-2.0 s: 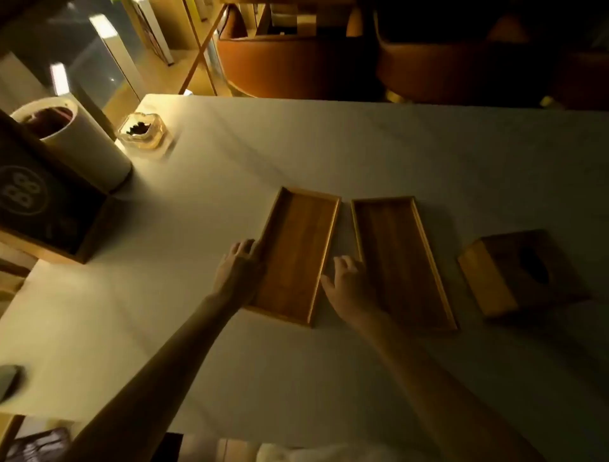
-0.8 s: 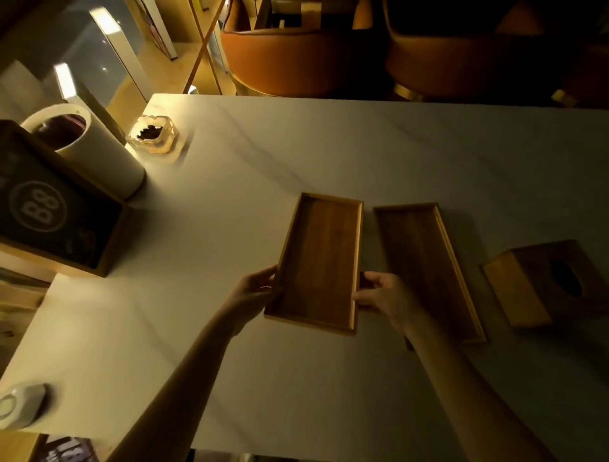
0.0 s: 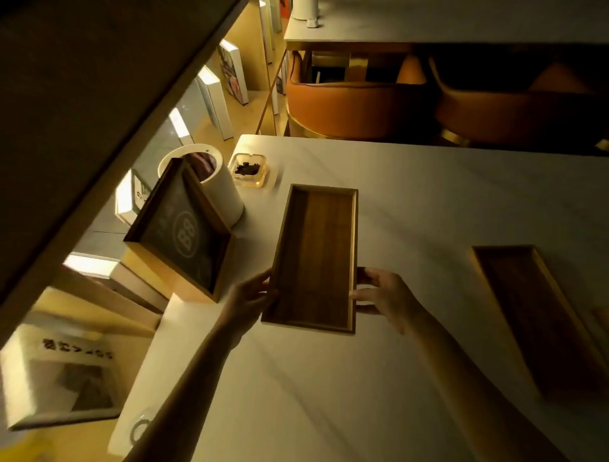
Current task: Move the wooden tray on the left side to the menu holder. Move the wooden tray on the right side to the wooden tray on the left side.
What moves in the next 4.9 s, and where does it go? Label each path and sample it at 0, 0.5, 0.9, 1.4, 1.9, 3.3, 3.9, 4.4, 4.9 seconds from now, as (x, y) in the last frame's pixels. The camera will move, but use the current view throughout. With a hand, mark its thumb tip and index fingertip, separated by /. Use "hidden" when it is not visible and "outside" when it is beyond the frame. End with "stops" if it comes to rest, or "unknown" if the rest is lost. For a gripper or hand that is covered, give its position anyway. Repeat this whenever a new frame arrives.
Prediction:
rectangular wooden tray: (317, 257) (277, 253) (268, 250) (264, 251) (264, 251) (261, 248) stops
left hand: (273, 291)/(275, 266) (236, 281)/(236, 266) (229, 279)/(229, 263) (239, 282)/(228, 267) (249, 280)/(232, 265) (253, 290)/(236, 269) (265, 272)/(268, 271) (403, 273)/(389, 248) (528, 337)/(492, 306)
right hand: (349, 290)/(347, 275) (300, 280)/(307, 265) (293, 272)/(296, 261) (288, 276)/(295, 260) (286, 277)/(286, 273) (283, 274)/(284, 264) (305, 265)/(310, 270) (454, 264)/(452, 243) (570, 323)/(589, 301)

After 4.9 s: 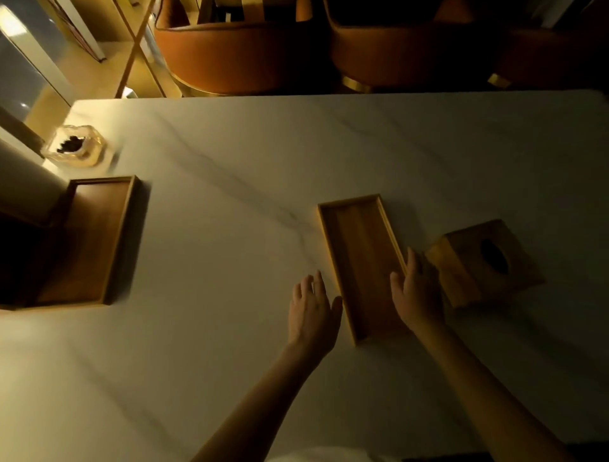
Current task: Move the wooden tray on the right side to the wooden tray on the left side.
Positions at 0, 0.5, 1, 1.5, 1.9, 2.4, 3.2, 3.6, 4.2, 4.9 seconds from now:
rectangular wooden tray: (366, 267) (366, 267) (368, 266) (320, 236) (241, 223) (179, 229) (183, 237) (182, 235) (176, 232) (173, 232)
left hand: (343, 294)/(320, 267) (354, 304)/(349, 292) (348, 299)/(344, 288) (291, 279)/(289, 267) (193, 266)/(193, 253) (115, 264)/(120, 252) (129, 263)/(134, 261) (129, 263)/(131, 267) (119, 268)/(126, 270) (99, 314)/(93, 280)
right hand: (393, 271)/(412, 246) (407, 274)/(412, 264) (416, 271)/(417, 262) (366, 240)/(370, 231) (274, 224)/(282, 214) (196, 230)/(205, 229) (202, 240)/(214, 232) (200, 241)/(212, 233) (197, 249)/(208, 236) (193, 271)/(204, 252)

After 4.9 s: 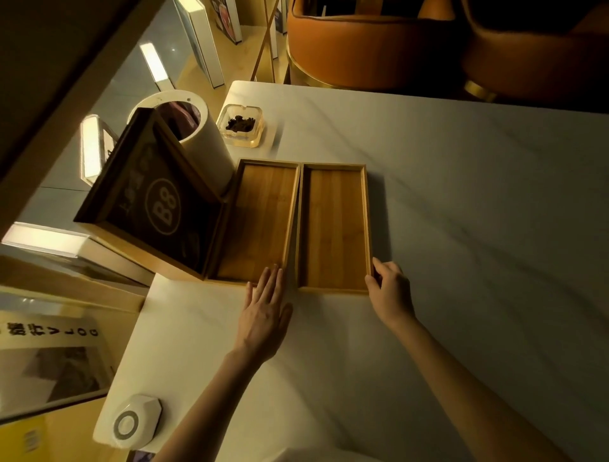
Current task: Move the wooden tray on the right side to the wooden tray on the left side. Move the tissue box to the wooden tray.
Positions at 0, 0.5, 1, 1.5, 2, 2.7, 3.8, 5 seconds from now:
wooden tissue box: outside outside outside outside outside outside (603, 311) (406, 238)
left hand: (295, 303)/(282, 266) (292, 300)/(280, 267) (294, 300)/(281, 265) (294, 304)/(285, 269) (294, 294)/(289, 264) (551, 255)/(527, 252) outside (447, 255)/(427, 228)
right hand: (370, 274)/(376, 255) (365, 277)/(372, 258) (363, 279)/(370, 260) (362, 278)/(368, 258) (358, 280)/(364, 271) (599, 261)/(579, 246) outside (540, 266)/(548, 305)

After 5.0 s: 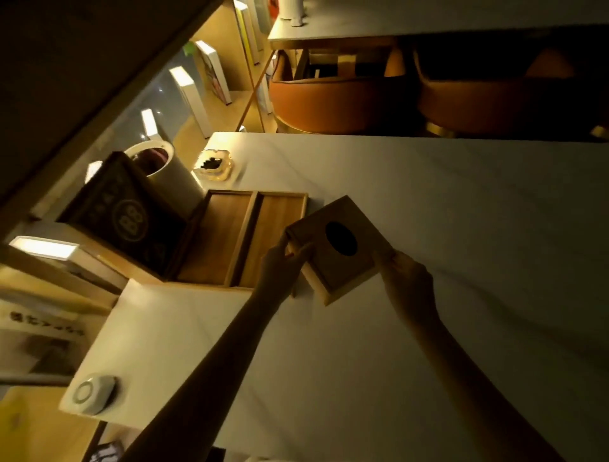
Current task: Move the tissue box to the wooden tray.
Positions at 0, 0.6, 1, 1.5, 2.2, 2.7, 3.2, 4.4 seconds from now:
wooden tissue box: (339, 248) (128, 291) (107, 315) (107, 326) (89, 328) (89, 329) (91, 326) (72, 304)
left hand: (311, 241)/(305, 225) (127, 288)/(124, 277) (103, 315)/(96, 306) (106, 329)/(98, 321) (114, 360)/(90, 342) (127, 357)/(97, 343) (114, 360)/(88, 343) (106, 330)/(71, 318)
right hand: (379, 246)/(382, 275) (187, 283)/(190, 292) (165, 303)/(183, 300) (165, 313)/(178, 315) (146, 345)/(160, 306) (150, 333)/(159, 297) (142, 349)/(148, 312) (112, 326)/(120, 293)

